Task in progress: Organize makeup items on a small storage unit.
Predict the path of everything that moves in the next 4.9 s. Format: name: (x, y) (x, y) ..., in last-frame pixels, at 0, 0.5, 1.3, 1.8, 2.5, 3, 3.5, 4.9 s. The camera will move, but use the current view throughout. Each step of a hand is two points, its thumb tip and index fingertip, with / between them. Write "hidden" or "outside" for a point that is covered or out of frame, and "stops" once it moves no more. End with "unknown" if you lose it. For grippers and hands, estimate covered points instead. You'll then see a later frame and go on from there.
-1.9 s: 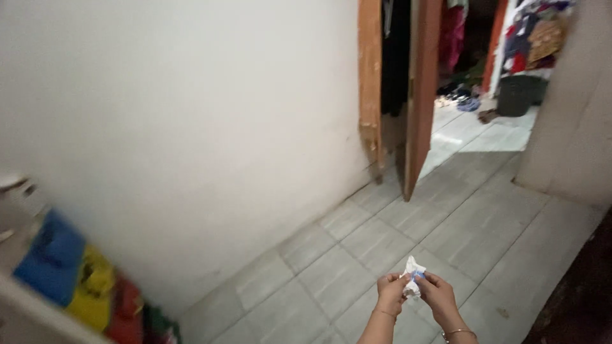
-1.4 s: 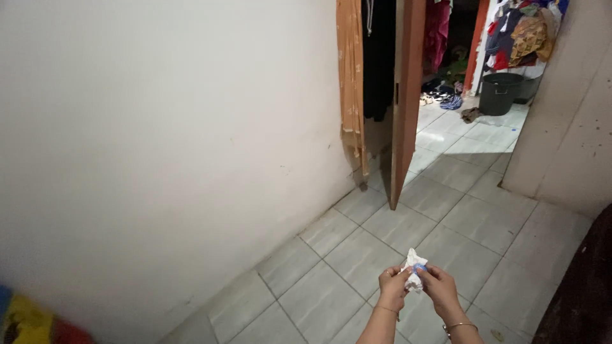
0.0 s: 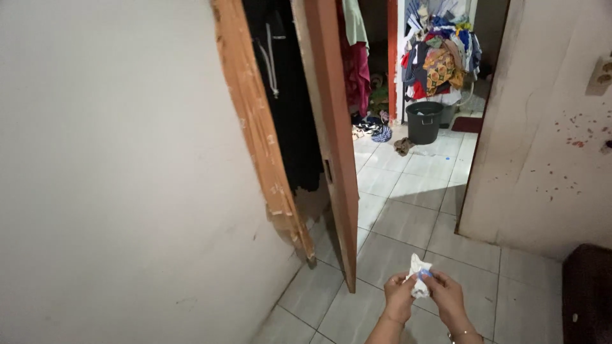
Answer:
crumpled white tissue with blue piece: (419, 276) (420, 216) (414, 155) (418, 129) (420, 104) (432, 97) (450, 80) (523, 58)
left hand: (414, 274)/(413, 272) (414, 216)/(412, 214) (410, 155)/(409, 156) (414, 127)/(414, 129) (418, 104)/(417, 105) (429, 96)/(428, 97) (448, 79)/(447, 81) (521, 58)/(521, 60)
right hand: (424, 274)/(424, 270) (422, 215)/(425, 213) (416, 152)/(418, 154) (419, 127)/(422, 129) (422, 101)/(424, 103) (433, 97)/(434, 98) (451, 77)/(453, 79) (525, 56)/(527, 59)

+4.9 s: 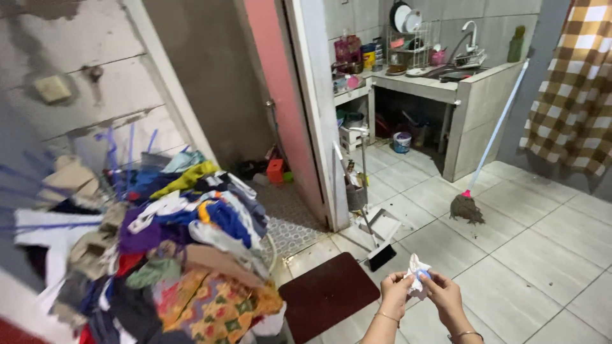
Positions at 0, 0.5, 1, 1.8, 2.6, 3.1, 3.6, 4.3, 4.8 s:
crumpled white tissue with blue piece: (417, 275) (434, 230) (446, 189) (441, 144) (378, 131) (352, 132) (343, 148) (338, 151) hidden
left hand: (411, 276)/(409, 274) (431, 228)/(428, 228) (443, 188)/(439, 190) (438, 143)/(435, 144) (377, 134)/(374, 133) (367, 131)/(363, 133) (351, 137)/(348, 143) (342, 156)/(341, 163) (329, 115)/(328, 118)
right hand: (422, 275)/(423, 272) (439, 227)/(439, 226) (450, 185)/(451, 186) (443, 144)/(444, 147) (380, 128)/(379, 130) (353, 133)/(353, 137) (349, 155)/(354, 158) (337, 130)/(338, 134) (321, 111)/(320, 114)

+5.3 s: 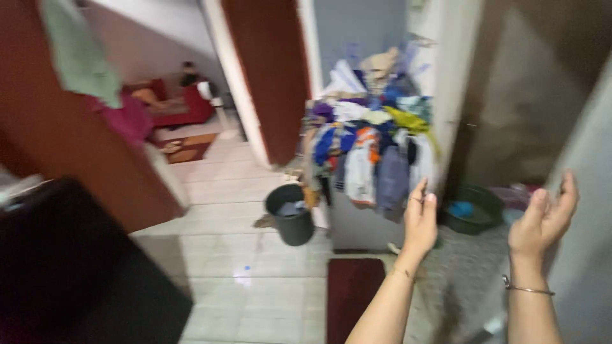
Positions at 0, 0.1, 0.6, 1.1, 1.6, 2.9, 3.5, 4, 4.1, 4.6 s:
left hand: (431, 197)/(425, 179) (370, 195)/(367, 180) (200, 240)/(200, 232) (183, 223)/(183, 221) (166, 210)/(166, 210) (99, 181)/(99, 184) (52, 190)/(53, 194) (15, 208)/(15, 212) (8, 209)/(7, 215) outside
right hand: (541, 191)/(565, 173) (472, 185)/(493, 167) (291, 203)/(294, 195) (253, 191)/(254, 191) (219, 180)/(220, 182) (131, 160)/(134, 166) (87, 165)/(91, 171) (51, 178)/(55, 185) (43, 182)/(47, 188) (10, 181)/(14, 188)

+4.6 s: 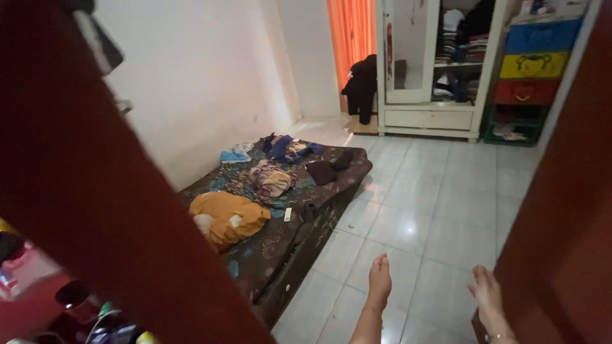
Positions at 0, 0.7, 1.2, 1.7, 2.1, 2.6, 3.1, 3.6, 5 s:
left hand: (383, 259)/(385, 255) (361, 195)/(362, 196) (363, 172)/(365, 174) (376, 145)/(377, 148) (380, 130)/(381, 134) (376, 111)/(377, 114) (374, 98)/(374, 101) (362, 94)/(361, 97) (328, 83)/(326, 87)
right hand: (480, 266)/(477, 267) (432, 194)/(431, 198) (425, 166)/(423, 171) (426, 144)/(427, 149) (423, 126)/(422, 131) (410, 104)/(410, 108) (403, 92)/(403, 97) (387, 88)/(387, 94) (342, 83)/(342, 86)

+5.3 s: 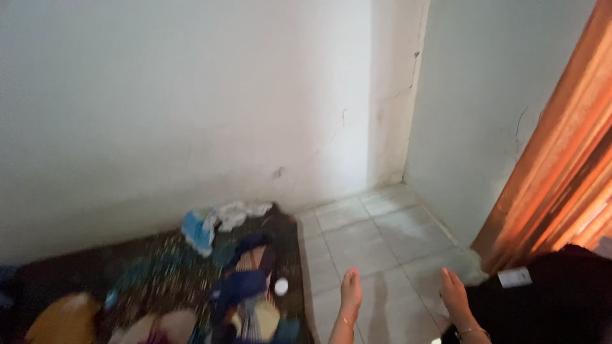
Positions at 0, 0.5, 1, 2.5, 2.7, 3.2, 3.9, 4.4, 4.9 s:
crumpled plain white tissue: hidden (443, 289) (443, 289) (443, 289) (464, 285) (476, 282) (490, 267) (541, 303) outside
left hand: (355, 269)/(355, 267) (367, 218)/(369, 220) (408, 198)/(409, 201) (456, 226)/(459, 229) (456, 230)/(459, 234) (474, 236)/(481, 240) (485, 213)/(491, 217) (520, 221)/(530, 227) outside
right hand: (443, 267)/(436, 272) (434, 237)/(433, 240) (469, 230)/(470, 235) (481, 254)/(490, 261) (479, 242)/(479, 245) (479, 232)/(484, 234) (490, 221)/(497, 223) (524, 236)/(533, 239) outside

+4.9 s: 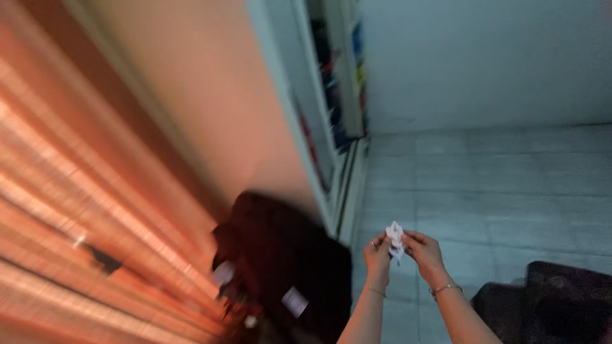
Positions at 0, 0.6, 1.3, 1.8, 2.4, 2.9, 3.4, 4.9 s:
crumpled plain white tissue: (395, 241) (468, 204) (503, 153) (588, 129) outside outside outside outside
left hand: (388, 238)/(390, 233) (462, 196)/(464, 194) (498, 144)/(500, 145) (581, 118)/(583, 120) outside outside outside outside
right hand: (405, 236)/(401, 232) (480, 201)/(477, 199) (515, 147)/(511, 148) (607, 121)/(602, 123) outside outside outside outside

